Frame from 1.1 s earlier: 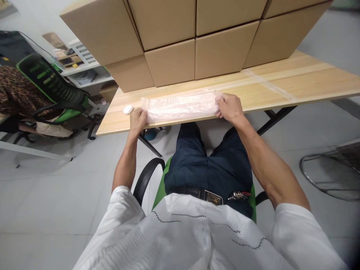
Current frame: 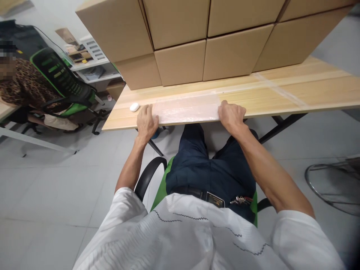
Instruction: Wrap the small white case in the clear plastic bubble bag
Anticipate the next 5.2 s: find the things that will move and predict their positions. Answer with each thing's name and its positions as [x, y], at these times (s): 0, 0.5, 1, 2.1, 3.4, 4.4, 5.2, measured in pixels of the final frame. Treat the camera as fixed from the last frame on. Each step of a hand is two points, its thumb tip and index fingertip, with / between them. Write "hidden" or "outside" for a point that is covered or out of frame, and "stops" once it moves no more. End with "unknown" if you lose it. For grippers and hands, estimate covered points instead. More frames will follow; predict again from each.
clear plastic bubble bag: [187, 109] [189, 109] [189, 107] [188, 107] [189, 107] [202, 102] [207, 103]
left hand: [158, 115]/[154, 105] [176, 124]/[178, 115] [176, 123]/[179, 116] [166, 120]/[168, 119] [156, 123]/[160, 119] [168, 117]/[169, 118] unknown
right hand: [215, 102]/[218, 107] [223, 104]/[225, 107] [179, 127]/[175, 112] unknown

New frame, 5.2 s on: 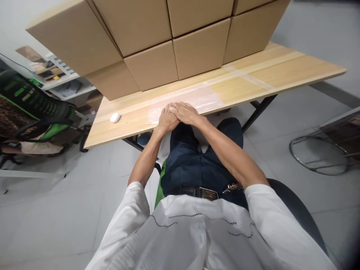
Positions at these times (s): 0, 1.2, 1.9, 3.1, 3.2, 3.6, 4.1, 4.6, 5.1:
right hand: [171, 107]/[170, 106] [206, 100]/[211, 91] [209, 101]/[212, 95] [180, 102]/[187, 93] [165, 108]/[172, 100] [183, 106]/[191, 97] [213, 101]/[218, 94] [211, 111]/[207, 102] [214, 109]/[208, 105]

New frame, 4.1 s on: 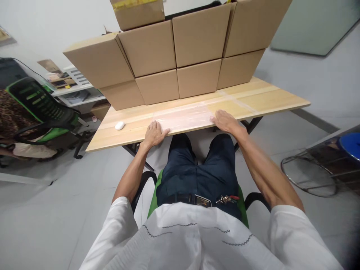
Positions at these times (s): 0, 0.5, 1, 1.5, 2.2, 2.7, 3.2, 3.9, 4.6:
clear plastic bubble bag: [184, 118] [183, 117] [182, 118] [181, 118] [177, 128] [169, 138] [162, 149] [176, 125] [180, 119]
left hand: [167, 129]/[158, 123] [165, 134]/[164, 127] [165, 135]/[164, 127] [164, 133]/[164, 127] [176, 133]/[180, 139] [156, 146]/[162, 145] [146, 157]/[152, 155] [159, 118]/[158, 119] [176, 143]/[177, 131]
right hand: [208, 118]/[213, 112] [206, 127]/[204, 118] [209, 125]/[204, 121] [210, 127]/[206, 119] [181, 148]/[182, 151] [189, 129]/[191, 133] [172, 132]/[172, 130] [188, 129]/[186, 123] [184, 130]/[190, 116]

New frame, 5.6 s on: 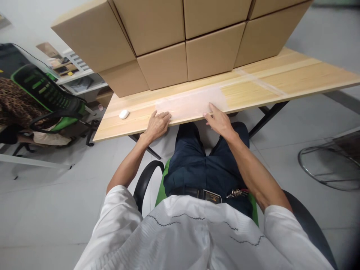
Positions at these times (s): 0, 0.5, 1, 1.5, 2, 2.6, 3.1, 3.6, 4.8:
left hand: [168, 121]/[172, 118] [169, 124]/[169, 115] [168, 123]/[167, 115] [180, 109]/[178, 98] [181, 112]/[176, 105] [178, 113]/[170, 108] [178, 113]/[170, 108] [177, 112]/[169, 106] [210, 104]/[201, 98]

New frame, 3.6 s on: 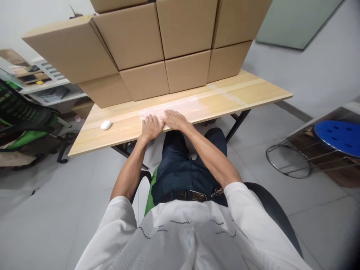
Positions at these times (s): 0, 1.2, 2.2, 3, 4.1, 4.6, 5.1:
left hand: [162, 122]/[154, 116] [191, 114]/[182, 108] [158, 119]/[146, 116] [165, 114]/[155, 111] [159, 110]/[153, 108] [158, 112]/[150, 111] [154, 114]/[149, 111]
right hand: [159, 116]/[164, 110] [192, 110]/[197, 104] [195, 109]/[201, 103] [171, 112]/[174, 105] [176, 102]/[180, 95] [184, 103]/[188, 98] [192, 102]/[196, 98]

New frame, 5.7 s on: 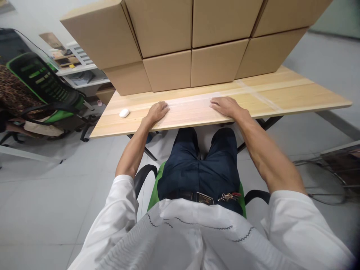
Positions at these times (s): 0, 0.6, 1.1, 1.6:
left hand: [168, 109]/[168, 110] [177, 110]/[175, 105] [182, 104]/[180, 106] [180, 103]/[179, 105]
right hand: [211, 105]/[208, 104] [210, 100]/[211, 99] [211, 96]/[212, 94] [200, 103]/[203, 98]

